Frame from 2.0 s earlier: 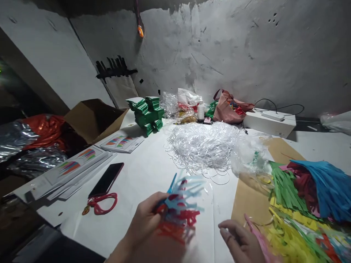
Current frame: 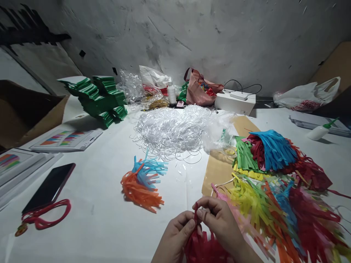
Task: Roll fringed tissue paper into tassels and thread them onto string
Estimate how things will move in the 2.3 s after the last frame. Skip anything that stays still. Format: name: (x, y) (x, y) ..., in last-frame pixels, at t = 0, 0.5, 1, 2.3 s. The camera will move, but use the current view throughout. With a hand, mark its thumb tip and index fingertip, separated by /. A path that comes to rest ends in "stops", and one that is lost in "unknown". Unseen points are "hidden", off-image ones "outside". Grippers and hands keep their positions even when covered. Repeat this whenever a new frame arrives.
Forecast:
red tissue tassel: (203, 246) (202, 249) (200, 245) (195, 238)
white threading string: (219, 186) (220, 186) (217, 186) (199, 206)
left hand: (197, 219)/(198, 227) (196, 223)/(198, 227) (198, 222)/(198, 222) (186, 215)/(184, 213)
right hand: (195, 211)/(192, 212) (196, 220)/(197, 218) (195, 217)/(192, 216) (201, 210)/(201, 222)

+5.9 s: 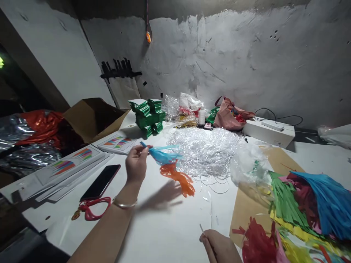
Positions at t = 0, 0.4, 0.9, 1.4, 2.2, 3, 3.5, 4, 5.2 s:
light blue tissue tassel: (163, 155) (146, 167) (168, 189) (131, 213) (155, 217) (120, 238) outside outside outside
orange tissue tassel: (178, 178) (175, 184) (194, 205) (189, 200) (179, 245) (214, 215) (231, 200) stops
white threading string: (202, 230) (204, 227) (192, 226) (237, 218) (234, 238) hidden hidden outside hidden
left hand: (148, 147)/(147, 146) (125, 162)/(124, 164) (149, 182)/(147, 182) (115, 198)/(114, 198) (134, 205)/(134, 203) (104, 213)/(104, 214) (189, 254)/(184, 250) outside outside
right hand: (204, 237)/(200, 244) (206, 235)/(202, 246) (192, 228)/(183, 222) (195, 192)/(196, 188) (162, 236)/(166, 241) unknown

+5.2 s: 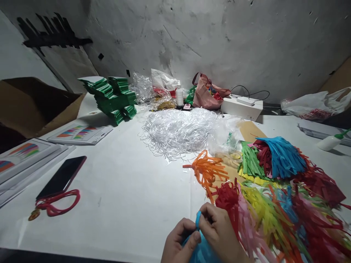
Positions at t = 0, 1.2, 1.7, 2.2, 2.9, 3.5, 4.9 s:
white threading string: hidden (203, 216) (207, 209) (204, 219) (212, 203) (203, 219) (199, 206)
left hand: (199, 230)/(197, 235) (202, 230)/(201, 235) (197, 222)/(196, 225) (199, 228)/(199, 231) (195, 223)/(194, 225) (197, 230)/(194, 231) (190, 197)/(193, 202)
right hand: (200, 219)/(199, 223) (196, 223)/(206, 231) (210, 222)/(204, 223) (200, 225)/(195, 223) (207, 220)/(206, 228) (199, 236)/(206, 248) (203, 211)/(199, 221)

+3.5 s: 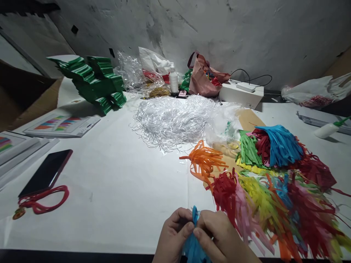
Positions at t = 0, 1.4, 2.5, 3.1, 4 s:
light blue tissue tassel: (195, 245) (204, 241) stops
orange tissue tassel: (205, 161) (205, 161) (197, 185) (188, 238) (189, 239)
white threading string: (200, 213) (195, 200) (182, 202) (190, 204) (195, 207)
left hand: (193, 223)/(191, 223) (186, 191)/(189, 196) (173, 201)/(181, 202) (184, 211)/(186, 217) (189, 218)/(192, 217)
right hand: (196, 231)/(203, 241) (200, 205)/(196, 215) (187, 207)/(181, 198) (189, 202)/(186, 206) (191, 212)/(187, 213)

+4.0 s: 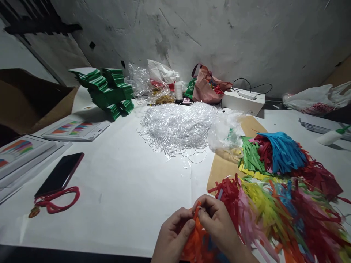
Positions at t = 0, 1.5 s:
left hand: (194, 220)/(197, 220) (187, 214)/(189, 218)
right hand: (196, 214)/(192, 215) (191, 215)/(191, 225)

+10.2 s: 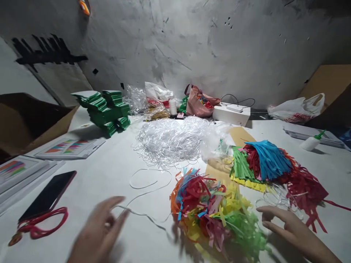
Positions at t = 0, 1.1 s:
red tissue tassel: (195, 191) (186, 188)
light blue tissue tassel: (185, 183) (171, 184)
orange tissue tassel: (177, 203) (167, 222)
multicolored tassel garland: (222, 218) (208, 235)
white threading string: (134, 210) (148, 207)
right hand: (261, 220)/(255, 213) (232, 220)/(228, 225)

